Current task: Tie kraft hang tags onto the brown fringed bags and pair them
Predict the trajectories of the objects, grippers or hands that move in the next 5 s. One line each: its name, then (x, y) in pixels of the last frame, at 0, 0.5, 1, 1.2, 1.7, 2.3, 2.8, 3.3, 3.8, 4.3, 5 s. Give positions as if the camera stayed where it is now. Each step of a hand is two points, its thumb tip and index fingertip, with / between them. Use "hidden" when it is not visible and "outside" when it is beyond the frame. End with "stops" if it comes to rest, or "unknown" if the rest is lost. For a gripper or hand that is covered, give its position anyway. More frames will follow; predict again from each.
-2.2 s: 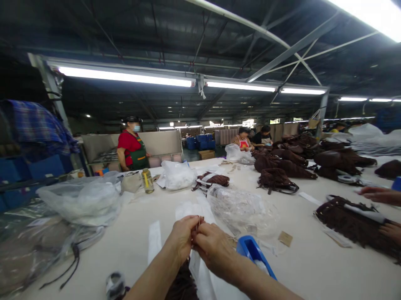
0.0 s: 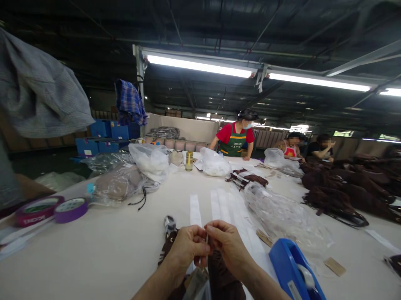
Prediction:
kraft hang tag with white string: (197, 285) (196, 259) hidden hidden hidden hidden hidden hidden hidden hidden (184, 239)
brown fringed bag: (204, 279) (204, 279) (204, 279) (204, 279) (205, 267) (204, 270) (205, 273) (205, 274) (205, 274) (208, 267) (205, 259)
left hand: (212, 250)/(210, 241) (207, 232)/(206, 235) (180, 216)/(179, 222) (172, 217)/(172, 223) (169, 233)/(166, 235) (164, 231)/(165, 235) (163, 232)/(164, 236) (164, 231)/(164, 235) (164, 231)/(164, 235) (161, 239)/(165, 237) (171, 231)/(174, 228)
right hand: (206, 227)/(208, 231) (197, 222)/(204, 230) (178, 217)/(180, 224) (174, 218)/(175, 225) (174, 226)/(174, 234) (172, 232)/(170, 237) (174, 236)/(171, 239) (172, 236)/(169, 240) (170, 236)/(168, 240) (168, 233)/(170, 240) (169, 222)/(173, 229)

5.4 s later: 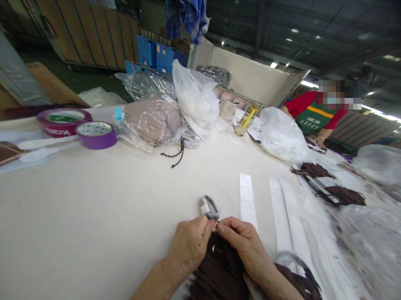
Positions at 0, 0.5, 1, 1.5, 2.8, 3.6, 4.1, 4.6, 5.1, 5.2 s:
brown fringed bag: (247, 279) (248, 281) (247, 283) (244, 289) (246, 289) (247, 294) (247, 292) (247, 294) stops
left hand: (210, 221)/(207, 235) (208, 220)/(207, 231) (202, 222)/(202, 222) (199, 222)/(202, 223) (197, 235)/(198, 244) (186, 236)/(188, 244) (192, 240)/(198, 239) (193, 242)/(197, 244) (191, 235)/(195, 239) (188, 234)/(191, 240)
right hand: (218, 225)/(220, 238) (215, 226)/(213, 234) (216, 231)/(215, 238) (215, 235)/(211, 241) (206, 236)/(205, 243) (203, 243)/(196, 238) (205, 245)/(196, 234) stops

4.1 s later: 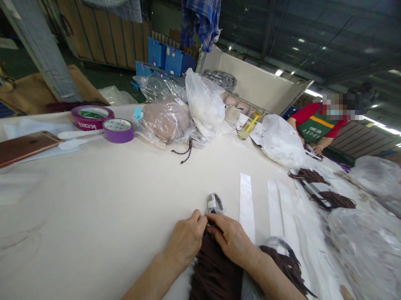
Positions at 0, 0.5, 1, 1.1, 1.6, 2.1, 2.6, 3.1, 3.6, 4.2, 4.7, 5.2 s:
kraft hang tag with white string: hidden hidden hidden hidden hidden hidden hidden (233, 232) (229, 229) (216, 247) (197, 235) (181, 222)
left hand: (199, 225)/(204, 225) (199, 226)/(202, 229) (199, 220)/(200, 224) (196, 219)/(198, 225) (194, 216)/(194, 227) (198, 222)/(202, 210) (198, 220)/(199, 224) (201, 220)/(200, 220) (197, 209)/(193, 211) (198, 217)/(196, 219) (198, 263)/(196, 263) (177, 227)/(179, 221)
right hand: (211, 228)/(203, 219) (210, 228)/(202, 220) (211, 229)/(203, 221) (211, 228)/(203, 221) (208, 221)/(204, 229) (205, 214)/(203, 225) (209, 213)/(208, 222) (249, 245)/(225, 223) (230, 226)/(222, 228) (216, 246)/(214, 250) (197, 239)/(198, 242) (204, 248)/(204, 241)

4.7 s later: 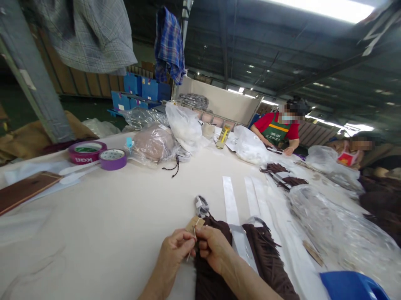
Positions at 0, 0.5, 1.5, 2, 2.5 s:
kraft hang tag with white string: (194, 226) (181, 221) (172, 218) stops
brown fringed bag: (239, 262) (239, 262) (230, 255) stops
left hand: (197, 240)/(197, 244) (178, 224)/(178, 222) (206, 202)/(196, 207) stops
right hand: (195, 229)/(196, 231) (200, 233)/(200, 229) (219, 227)/(219, 221) (222, 231)/(216, 229) (220, 224)/(220, 224)

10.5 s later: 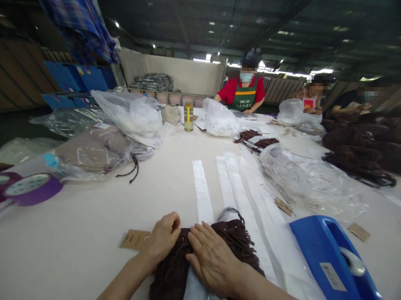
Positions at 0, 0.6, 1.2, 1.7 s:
brown fringed bag: (204, 265) (212, 289) outside outside
left hand: (173, 227)/(179, 229) (191, 276)/(192, 281) (210, 272)/(206, 288) (216, 286)/(216, 255)
right hand: (187, 256)/(185, 240) (225, 278)/(220, 268) (219, 290)/(225, 296) outside/(207, 277)

